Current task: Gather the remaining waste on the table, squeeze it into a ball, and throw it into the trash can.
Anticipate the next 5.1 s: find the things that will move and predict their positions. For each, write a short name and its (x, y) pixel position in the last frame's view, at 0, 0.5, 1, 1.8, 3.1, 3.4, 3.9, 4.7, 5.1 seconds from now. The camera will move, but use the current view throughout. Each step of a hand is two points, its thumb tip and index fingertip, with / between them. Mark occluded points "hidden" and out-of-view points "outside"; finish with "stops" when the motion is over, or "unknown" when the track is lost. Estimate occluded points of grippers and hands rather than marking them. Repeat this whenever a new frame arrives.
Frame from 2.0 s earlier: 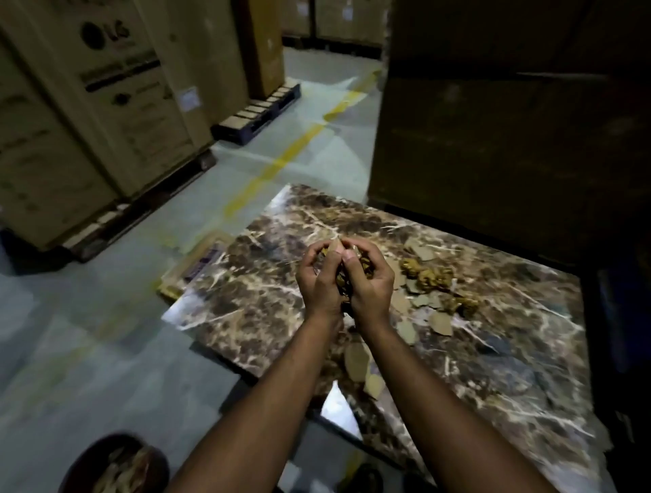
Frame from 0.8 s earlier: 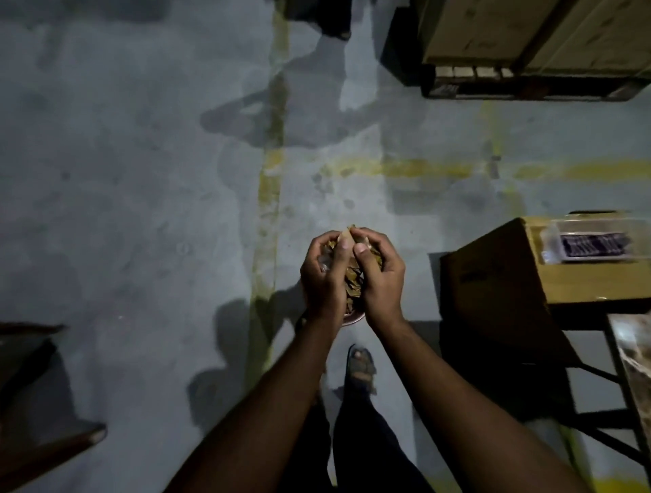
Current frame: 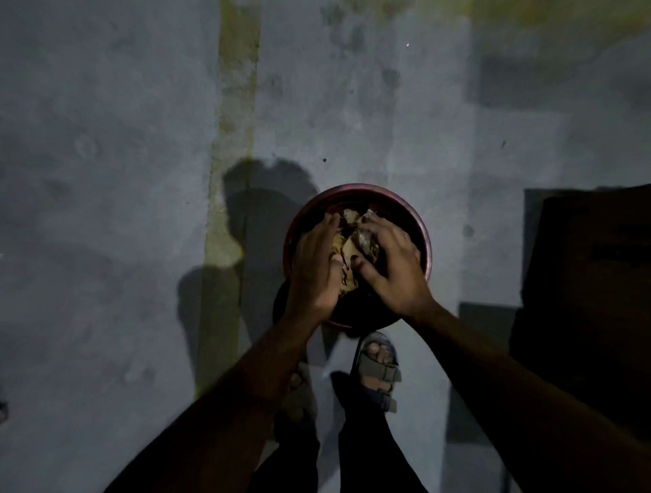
bunch of cardboard scraps and crumpled tape: (350, 254) (350, 240) (352, 241) (370, 239) (370, 239) hidden hidden hidden hidden
left hand: (336, 253)/(332, 218) (349, 260)/(342, 227) (348, 260)/(343, 225) (389, 308)/(373, 219) unknown
right hand: (360, 254)/(361, 225) (354, 253)/(359, 221) (351, 247)/(362, 218) (413, 301)/(431, 231) unknown

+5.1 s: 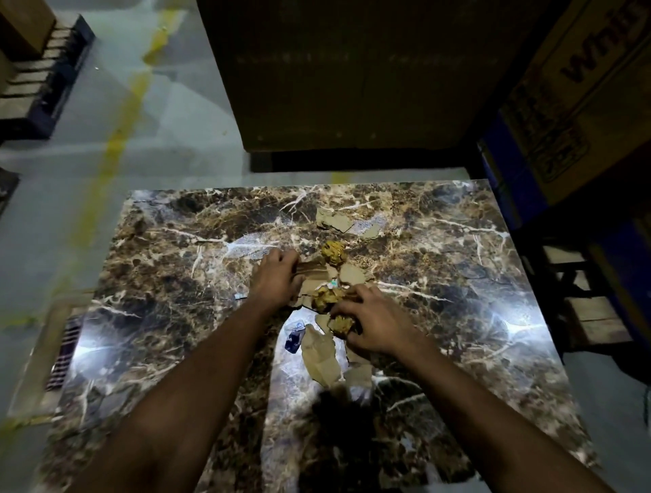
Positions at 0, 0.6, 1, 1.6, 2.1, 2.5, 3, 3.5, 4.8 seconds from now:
bunch of torn cardboard pieces: (328, 315) (334, 325) (339, 325) (337, 328) (343, 333) (340, 330) (336, 319) (336, 294) (351, 261)
left hand: (303, 275)/(296, 263) (313, 368)/(320, 320) (309, 337)/(295, 300) (258, 316)/(265, 310) (296, 317)/(292, 301) (333, 314)/(321, 288) (328, 296)/(330, 289) (326, 271)/(331, 274) (345, 274)/(332, 247)
right hand: (344, 335)/(331, 307) (363, 318)/(342, 276) (343, 233)/(328, 212) (389, 290)/(376, 281) (405, 304)/(399, 288) (346, 314)/(355, 285) (338, 300)/(331, 292) (335, 273)/(340, 257) (352, 233)/(374, 217)

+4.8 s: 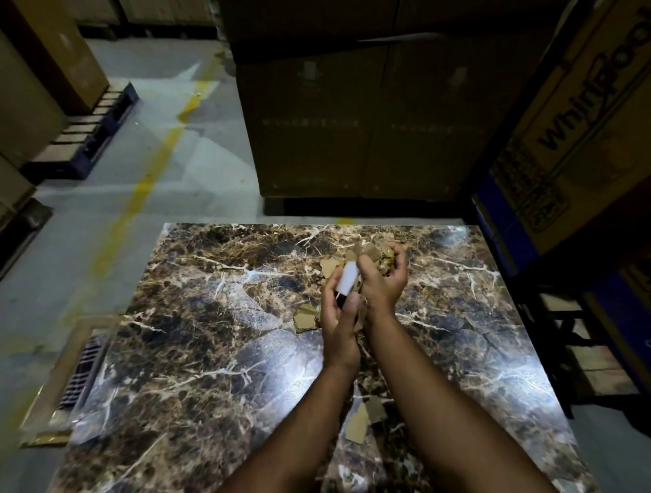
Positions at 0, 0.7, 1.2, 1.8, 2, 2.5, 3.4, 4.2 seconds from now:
bunch of torn cardboard pieces: (359, 283) (358, 297) (379, 314) outside outside hidden outside outside
left hand: (356, 287)/(344, 270) (345, 273)/(347, 270) (355, 280)/(356, 270) (137, 443)/(137, 438) outside outside outside outside
right hand: (361, 258)/(379, 246) (349, 290)/(353, 273) (376, 281)/(368, 279) (148, 463)/(149, 449) outside outside outside outside

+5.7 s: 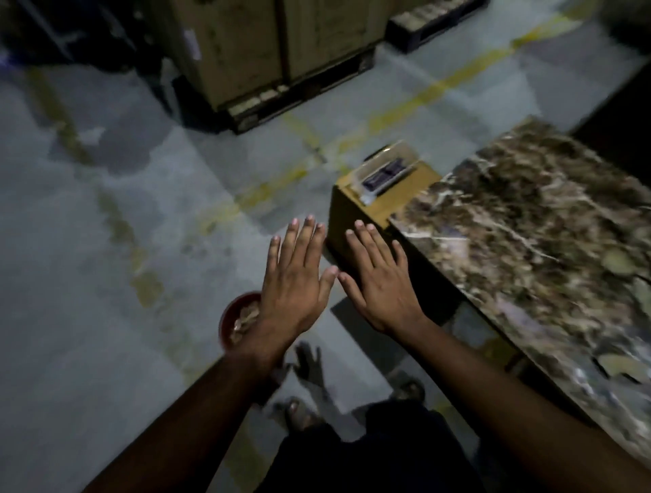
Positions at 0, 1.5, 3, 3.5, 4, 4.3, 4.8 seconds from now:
bunch of cardboard bits and yellow tape wad: (626, 280) (612, 286) (585, 293) (570, 288) (600, 289) (618, 298) (650, 343)
left hand: (333, 267)/(317, 223) (626, 309)/(632, 295) outside/(644, 265) (637, 258)/(643, 265) outside outside (635, 326)/(642, 270)
right hand: (343, 270)/(352, 232) outside outside/(646, 269) outside outside outside outside

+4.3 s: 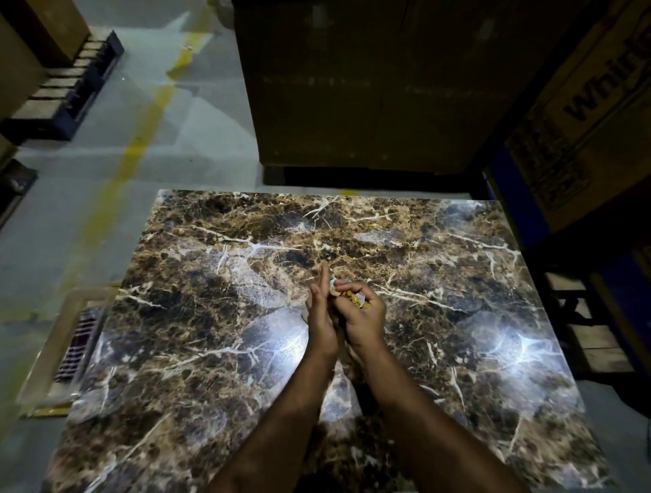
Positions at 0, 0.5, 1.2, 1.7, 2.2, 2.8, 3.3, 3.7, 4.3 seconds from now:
bunch of cardboard bits and yellow tape wad: (348, 303) (399, 318) (440, 327) (443, 324) (437, 316) (452, 345) (428, 366) (313, 468) hidden
left hand: (327, 281)/(330, 263) (355, 361)/(327, 300) (409, 348)/(371, 305) (386, 338)/(378, 342) (378, 282)/(394, 289) (408, 310)/(414, 312) (386, 314)/(395, 313) (274, 381)/(278, 378) outside
right hand: (330, 301)/(332, 293) (388, 302)/(395, 296) (432, 316)/(440, 311) (437, 306)/(444, 300) (431, 293)/(444, 285) (417, 316)/(423, 311) (406, 309)/(384, 303) (290, 364)/(273, 373) outside

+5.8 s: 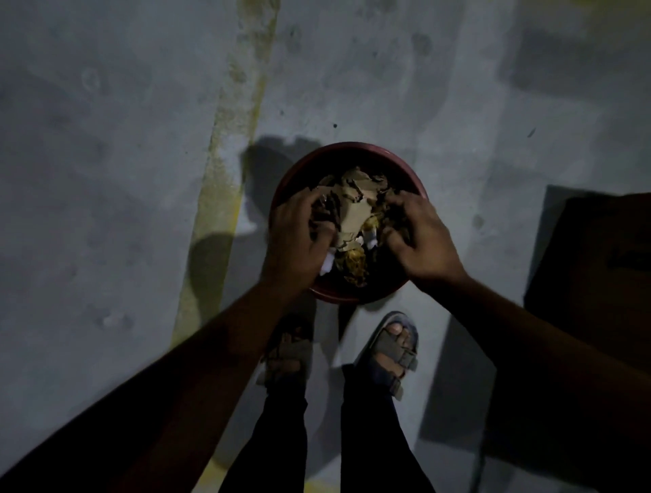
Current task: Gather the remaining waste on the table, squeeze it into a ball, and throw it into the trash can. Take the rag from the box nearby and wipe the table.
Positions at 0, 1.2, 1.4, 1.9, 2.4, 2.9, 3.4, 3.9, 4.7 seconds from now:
bunch of cardboard bits and yellow tape wad: (355, 208) (375, 207) (375, 207) hidden hidden hidden hidden hidden hidden
left hand: (329, 222)/(320, 192) (335, 239)/(318, 165) (426, 245)/(366, 42) unknown
right hand: (387, 228)/(388, 195) (372, 225)/(385, 170) (465, 227)/(529, 60) unknown

